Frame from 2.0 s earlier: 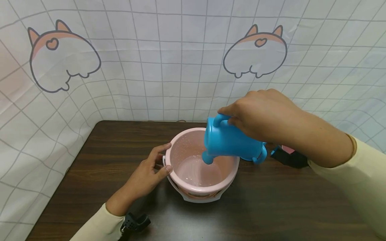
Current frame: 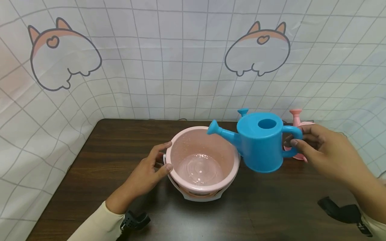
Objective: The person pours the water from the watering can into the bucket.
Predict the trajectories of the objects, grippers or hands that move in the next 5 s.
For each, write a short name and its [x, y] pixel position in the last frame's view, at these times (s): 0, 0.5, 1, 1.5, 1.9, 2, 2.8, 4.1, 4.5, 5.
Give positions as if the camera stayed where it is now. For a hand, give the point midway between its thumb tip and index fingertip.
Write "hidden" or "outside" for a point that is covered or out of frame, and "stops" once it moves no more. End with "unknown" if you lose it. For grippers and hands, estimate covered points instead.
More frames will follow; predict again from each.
blue watering can: [261, 142] [285, 135] [297, 128] [299, 130] [289, 133] [288, 134] [280, 138] stops
right hand: [289, 138] [309, 141] [314, 140] [312, 142] [300, 143] [298, 144] [285, 149] [318, 150] [312, 152] [311, 153]

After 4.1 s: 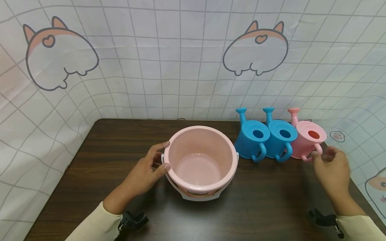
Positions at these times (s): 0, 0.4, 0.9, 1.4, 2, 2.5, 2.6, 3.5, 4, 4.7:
pink watering can: [308, 139] [308, 139] [307, 139] [317, 131] [325, 122] [317, 120] [312, 121] [285, 131] [274, 137] [258, 149]
right hand: [316, 149] [310, 151] [310, 152] [325, 145] [339, 135] [334, 131] [330, 132] [310, 139] [304, 144] [292, 146]

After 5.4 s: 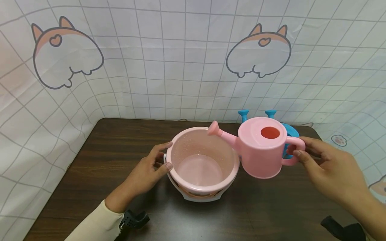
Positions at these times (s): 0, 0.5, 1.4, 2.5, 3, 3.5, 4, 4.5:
pink watering can: [262, 148] [256, 150] [253, 148] stops
right hand: [289, 146] [284, 146] [277, 141] [267, 138] stops

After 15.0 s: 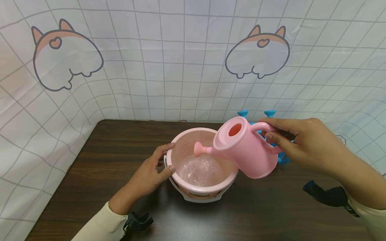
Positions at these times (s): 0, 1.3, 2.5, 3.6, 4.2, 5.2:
right hand: [260, 131] [260, 130] [257, 129] [254, 128] [254, 127] [251, 127]

